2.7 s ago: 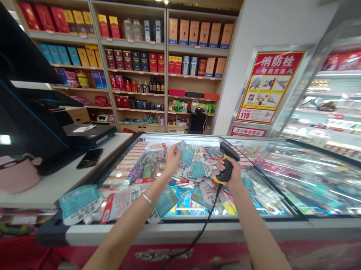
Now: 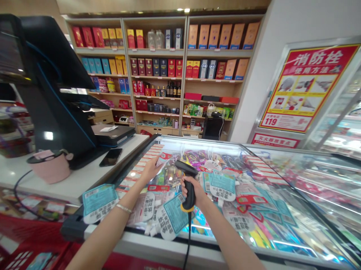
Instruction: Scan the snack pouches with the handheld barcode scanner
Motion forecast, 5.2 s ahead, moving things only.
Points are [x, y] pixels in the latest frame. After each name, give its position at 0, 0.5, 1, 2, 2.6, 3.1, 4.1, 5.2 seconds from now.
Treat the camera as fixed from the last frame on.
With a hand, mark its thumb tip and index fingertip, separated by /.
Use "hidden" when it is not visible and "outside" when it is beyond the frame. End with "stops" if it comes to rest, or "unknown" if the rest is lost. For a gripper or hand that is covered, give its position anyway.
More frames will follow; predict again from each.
black and yellow barcode scanner: [188, 184] [217, 177] [208, 177] [191, 178] [187, 182] [185, 184] [295, 220] [192, 179]
red and white snack pouch: [163, 160] [171, 162] [221, 177] [213, 182] [213, 182] [213, 182] hidden hidden
teal and white snack pouch: [100, 202] [100, 202] [100, 202] [105, 201] [158, 164] [158, 166] [226, 180] [223, 183]
left hand: [162, 165]/[164, 159] [170, 164]/[171, 158] [221, 176]/[217, 168] [105, 191]/[86, 190] [158, 159]/[154, 152] [157, 161]/[156, 158] [232, 185]/[225, 170] [138, 211]/[129, 200]
right hand: [184, 177]/[184, 181] [214, 169]/[209, 168] unknown

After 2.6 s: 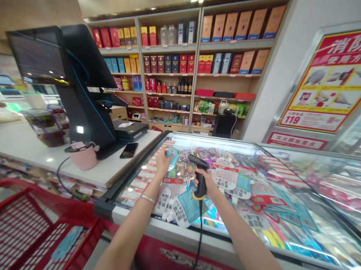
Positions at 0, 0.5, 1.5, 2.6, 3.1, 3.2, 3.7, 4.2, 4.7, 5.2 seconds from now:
black and yellow barcode scanner: [200, 176] [199, 178] [316, 224] [206, 174] [205, 182] [203, 182] [202, 184] [234, 180] [296, 203] [293, 199]
teal and white snack pouch: [172, 157] [172, 160] [239, 178] [237, 180] [237, 180] [237, 180] [237, 180] [237, 180] hidden hidden
red and white snack pouch: [162, 200] [162, 200] hidden [155, 197] [173, 165] [172, 163] [174, 164] [177, 162] [238, 175] [233, 176]
left hand: [172, 154]/[168, 146] [171, 155]/[170, 152] [246, 182]/[239, 168] [155, 199]/[146, 188] [172, 157]/[166, 151] [171, 157]/[164, 152] [171, 159]/[163, 154] [172, 158]/[168, 147] [240, 175]/[235, 165] [225, 170]/[222, 161]
right hand: [196, 168]/[195, 172] [193, 170]/[194, 174] [312, 212]/[307, 210] [202, 167]/[204, 170] [200, 174]/[200, 175] [199, 175]/[199, 176] [198, 178]/[198, 180] [230, 173]/[230, 176] [292, 193]/[288, 192] [286, 188]/[285, 188]

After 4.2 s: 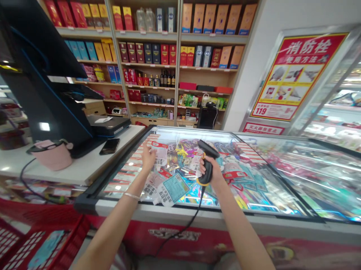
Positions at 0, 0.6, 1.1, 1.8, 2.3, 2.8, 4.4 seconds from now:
black and yellow barcode scanner: [207, 162] [252, 174] [250, 170] [184, 161] [184, 165] [218, 156] [192, 163]
red and white snack pouch: [159, 152] [213, 158] [209, 160] [209, 160] [209, 160] [209, 160] hidden
red and white snack pouch: [156, 182] [156, 182] [156, 182] [159, 158] [161, 152] hidden [214, 164]
teal and white snack pouch: [172, 190] [172, 190] [172, 190] [172, 190] [172, 190] [172, 190] [167, 171]
left hand: [155, 150]/[150, 140] [215, 159]/[212, 152] [203, 156]/[200, 148] [161, 154]/[157, 156] [159, 149]/[159, 152] unknown
right hand: [204, 156]/[204, 159] [249, 167]/[248, 167] [246, 163]/[245, 163] [182, 154]/[181, 155] [180, 159]/[180, 161] [216, 152]/[214, 151] [189, 157]/[189, 157]

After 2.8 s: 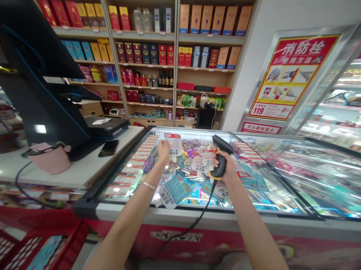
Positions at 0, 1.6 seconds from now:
black and yellow barcode scanner: [221, 157] [195, 164]
teal and white snack pouch: [175, 191] [169, 173]
right hand: [218, 152]/[216, 152] [191, 158]/[191, 158]

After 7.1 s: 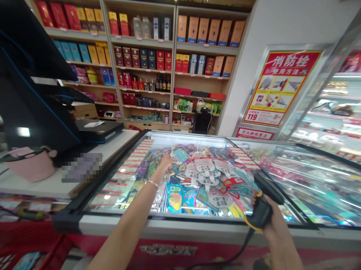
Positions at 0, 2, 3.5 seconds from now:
black and yellow barcode scanner: [263, 202] [163, 203] [227, 206]
teal and white snack pouch: hidden [121, 161] [117, 170]
right hand: [261, 195]/[257, 192] [153, 199]/[156, 212] [215, 197]/[222, 204]

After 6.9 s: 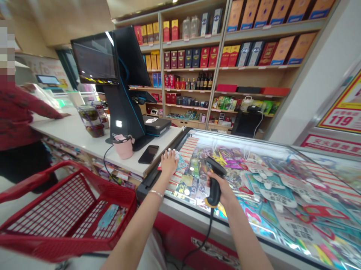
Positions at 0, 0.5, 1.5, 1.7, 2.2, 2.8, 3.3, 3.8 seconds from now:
black and yellow barcode scanner: [214, 181] [305, 215] [325, 242] [313, 234] [293, 221] [298, 219] [290, 218] [218, 196]
teal and white snack pouch: [275, 191] [275, 191] [261, 179] [251, 167] [255, 160] [258, 155] [247, 151] [178, 159]
left hand: [177, 158]/[174, 150] [222, 165]/[221, 162] [241, 160]/[236, 165] [230, 153]/[228, 158] [241, 158]/[240, 166] [246, 163]/[248, 162] [233, 156]/[233, 164] [175, 157]/[173, 163]
right hand: [208, 172]/[210, 174] [289, 199]/[292, 203] [306, 222]/[310, 230] [294, 216]/[297, 226] [278, 205]/[279, 214] [284, 204]/[282, 211] [277, 202]/[275, 209] [209, 188]/[210, 189]

